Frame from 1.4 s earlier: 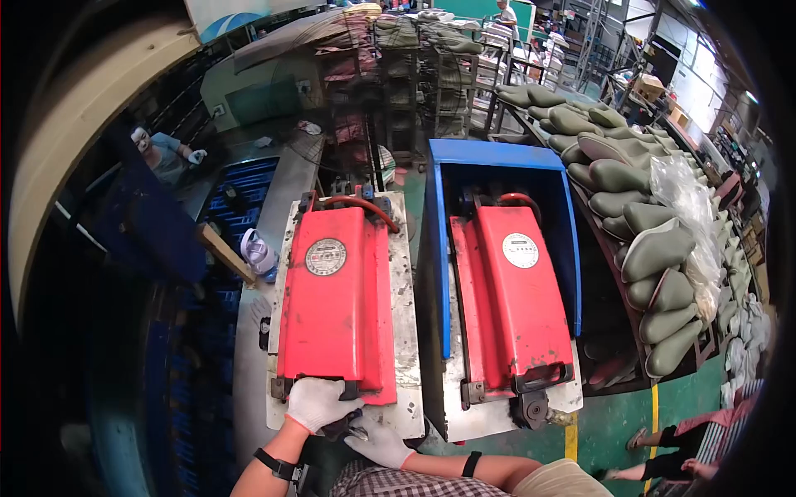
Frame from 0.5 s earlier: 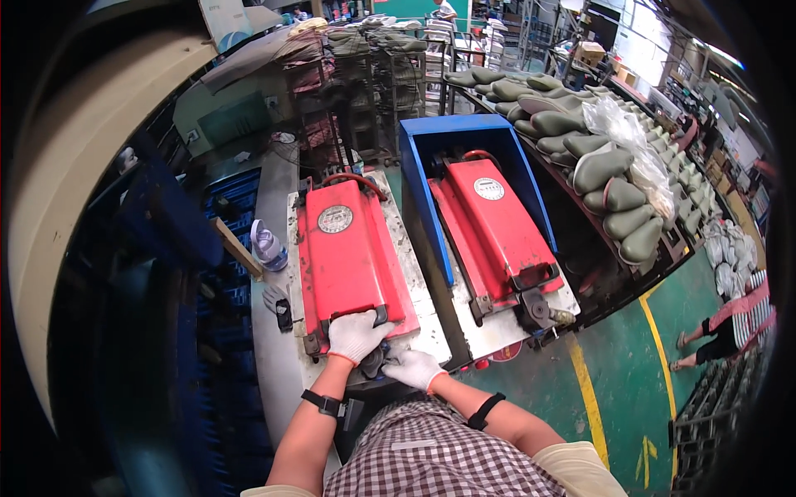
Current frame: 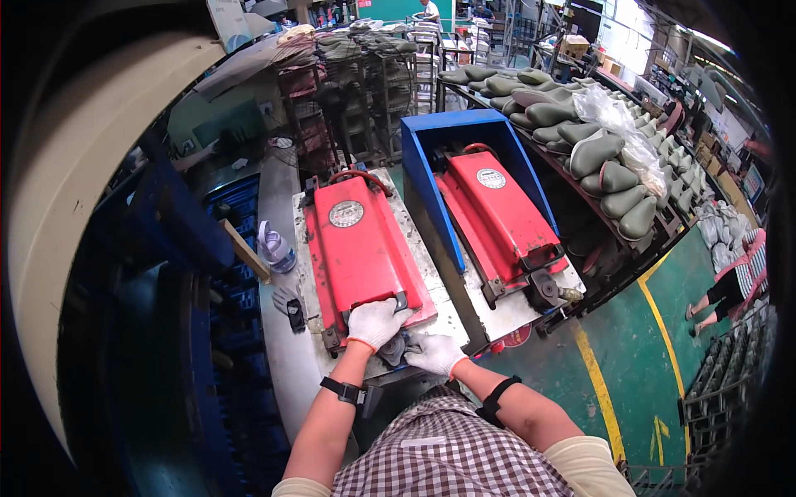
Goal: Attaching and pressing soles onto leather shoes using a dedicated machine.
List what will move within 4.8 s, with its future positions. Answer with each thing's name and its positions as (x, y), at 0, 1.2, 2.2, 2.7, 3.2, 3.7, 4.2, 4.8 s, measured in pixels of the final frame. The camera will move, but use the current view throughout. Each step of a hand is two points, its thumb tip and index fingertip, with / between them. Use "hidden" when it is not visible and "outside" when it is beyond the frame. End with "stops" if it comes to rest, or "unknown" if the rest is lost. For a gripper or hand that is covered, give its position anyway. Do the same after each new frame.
red press lid with grey round label: (363, 252) (363, 252) (363, 252) (363, 252) (363, 252) (352, 229) (336, 223) (336, 223)
black leather shoe on a last: hidden hidden hidden hidden hidden hidden (374, 283) (276, 377)
left hand: (411, 314)/(390, 314) (413, 310)/(393, 310) (413, 310)/(393, 309) (414, 311)/(395, 310) (409, 306)/(392, 306) (372, 226)/(363, 187) (335, 295)/(328, 273) (283, 398)/(288, 391)
right hand: (407, 357)/(413, 340) (406, 351)/(413, 341) (407, 351)/(414, 342) (404, 353)/(411, 356) (379, 384)/(385, 396) (377, 289)/(386, 269) (372, 274)/(378, 255) (369, 339)/(365, 323)

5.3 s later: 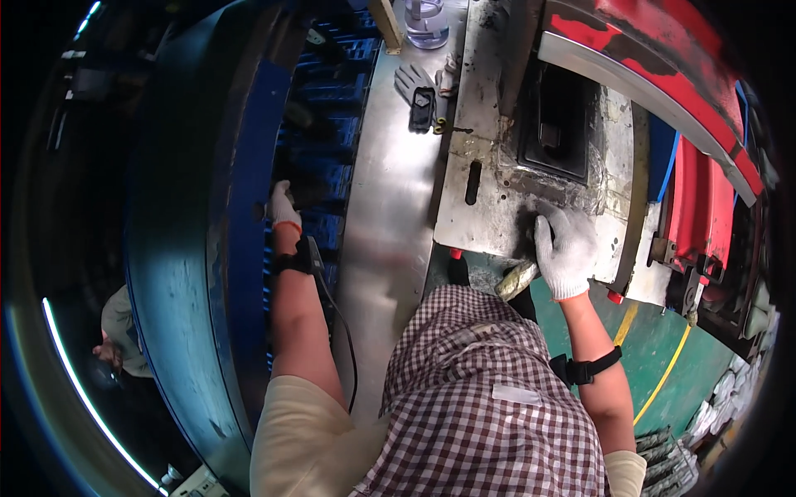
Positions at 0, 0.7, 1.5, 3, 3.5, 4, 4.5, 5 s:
red press lid with grey round label: (659, 68) (659, 68) (659, 68) (657, 66) (617, 112) (571, 89) (563, 88) (573, 84)
metal latch with tape-wrapped lever: (541, 242) (541, 242) (541, 242) (541, 242) (541, 242) (558, 242) (574, 244) (574, 244)
dark metal latch with lever: (692, 293) (692, 293) (692, 293) (692, 293) (692, 293) (692, 293) (692, 293) (677, 288)
black leather shoe on a marked last: hidden (274, 319) (286, 315) (550, 100) hidden hidden hidden hidden
left hand: (283, 179)/(283, 176) (278, 310)/(267, 330) (282, 326)/(288, 315) unknown
right hand: (542, 217)/(543, 207) (548, 216)/(551, 214) (545, 215)/(546, 209) (531, 108)/(558, 85) (574, 259)/(573, 252) (508, 268)/(480, 249) (599, 277)/(585, 266) (691, 294)/(685, 296)

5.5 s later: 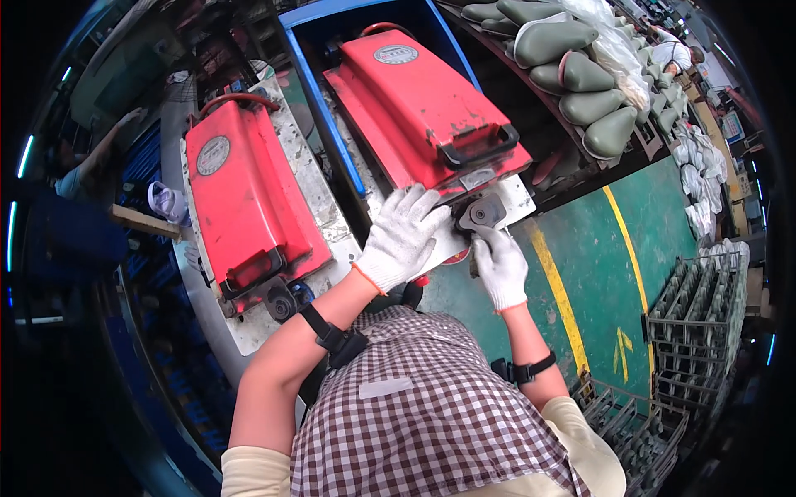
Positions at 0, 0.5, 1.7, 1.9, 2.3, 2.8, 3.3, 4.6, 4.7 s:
red press lid with white round label: (420, 102) (482, 9) (397, 9) stops
black leather shoe on a blue-dotted last: hidden (423, 132) (291, 291) (284, 298) (262, 313) (250, 327) (246, 333) (228, 369) (231, 367)
left hand: (427, 236)/(444, 210) (442, 28)/(440, 7) (210, 285)/(220, 268) (204, 292)/(215, 277) (199, 306)/(206, 291) (191, 325)/(196, 311) (200, 341)/(191, 312) (211, 383)/(221, 351) (214, 378)/(221, 350)
right hand: (477, 241)/(478, 227) (417, 145)/(431, 117) (335, 288)/(304, 317) (320, 313)/(303, 327) (291, 305)/(259, 336) (282, 318)/(252, 349) (281, 324)/(250, 354) (252, 355)/(245, 352) (253, 349)/(248, 350)

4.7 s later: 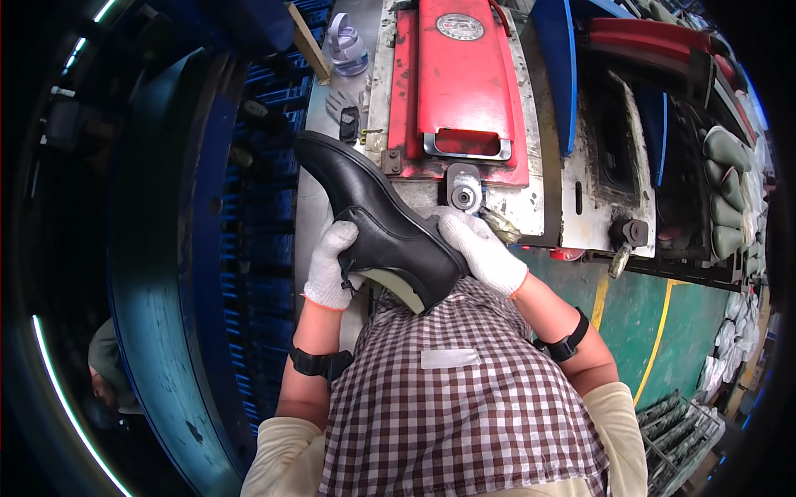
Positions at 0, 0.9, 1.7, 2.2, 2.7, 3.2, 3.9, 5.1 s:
black leather shoe on a blue-dotted last: (379, 225) (377, 220) (377, 227) (376, 235) (368, 236) (346, 218) (263, 224) (237, 194)
left hand: (347, 227)/(367, 202) (348, 224)/(351, 181) (344, 214)/(359, 189) (343, 222)/(354, 198) (331, 222)/(345, 210) (329, 264)/(347, 222) (258, 206)/(261, 209) (231, 322)/(242, 320)
right hand: (441, 218)/(412, 218) (436, 211)/(412, 222) (435, 214)/(406, 227) (431, 219)/(407, 237) (422, 236)/(395, 241) (395, 248)/(380, 223) (485, 211)/(483, 186) (494, 206)/(487, 183)

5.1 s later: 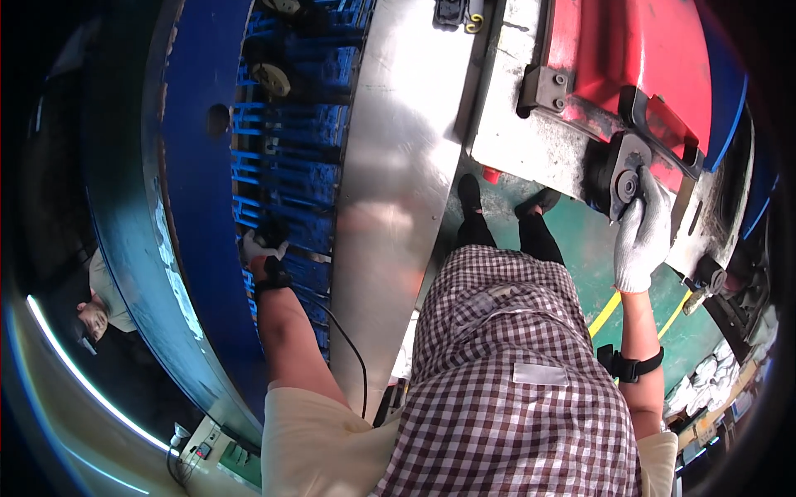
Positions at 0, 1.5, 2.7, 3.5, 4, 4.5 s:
black leather shoe on a last: (267, 231) (755, 174) hidden hidden hidden hidden
right hand: (639, 200)/(644, 170) (742, 193)/(754, 182) (722, 263)/(724, 258) (708, 304)/(704, 291) (717, 265)/(714, 263) (718, 261)/(714, 260)

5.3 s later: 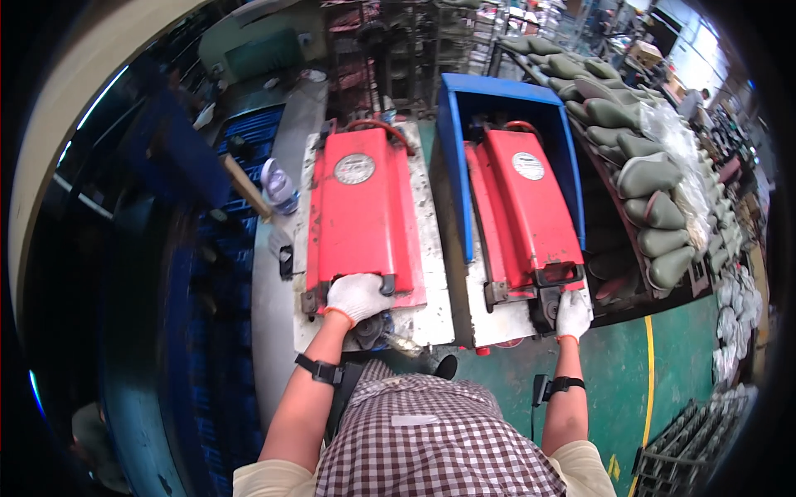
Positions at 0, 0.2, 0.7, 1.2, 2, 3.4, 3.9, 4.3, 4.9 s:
red press lid with grey round label: (358, 214) (358, 214) (358, 214) (358, 214) (358, 214) (352, 204) (331, 147) (318, 168) (318, 168)
black leather shoe on a marked last: hidden hidden hidden hidden hidden hidden (362, 227) (360, 282) (346, 336)
left hand: (393, 302)/(374, 296) (390, 306)/(370, 298) (389, 302)/(371, 296) (386, 298)/(371, 290) (387, 301)/(373, 294) (360, 230)/(362, 197) (314, 203)/(300, 154) (315, 286)/(290, 253) (285, 295)/(297, 282)
right hand: (565, 290)/(569, 293) (562, 290)/(565, 295) (562, 290)/(565, 296) (410, 325)/(420, 310) (305, 417)/(296, 402) (374, 296)/(386, 282) (352, 252)/(370, 221) (394, 303)/(393, 279) (399, 348)/(376, 349)

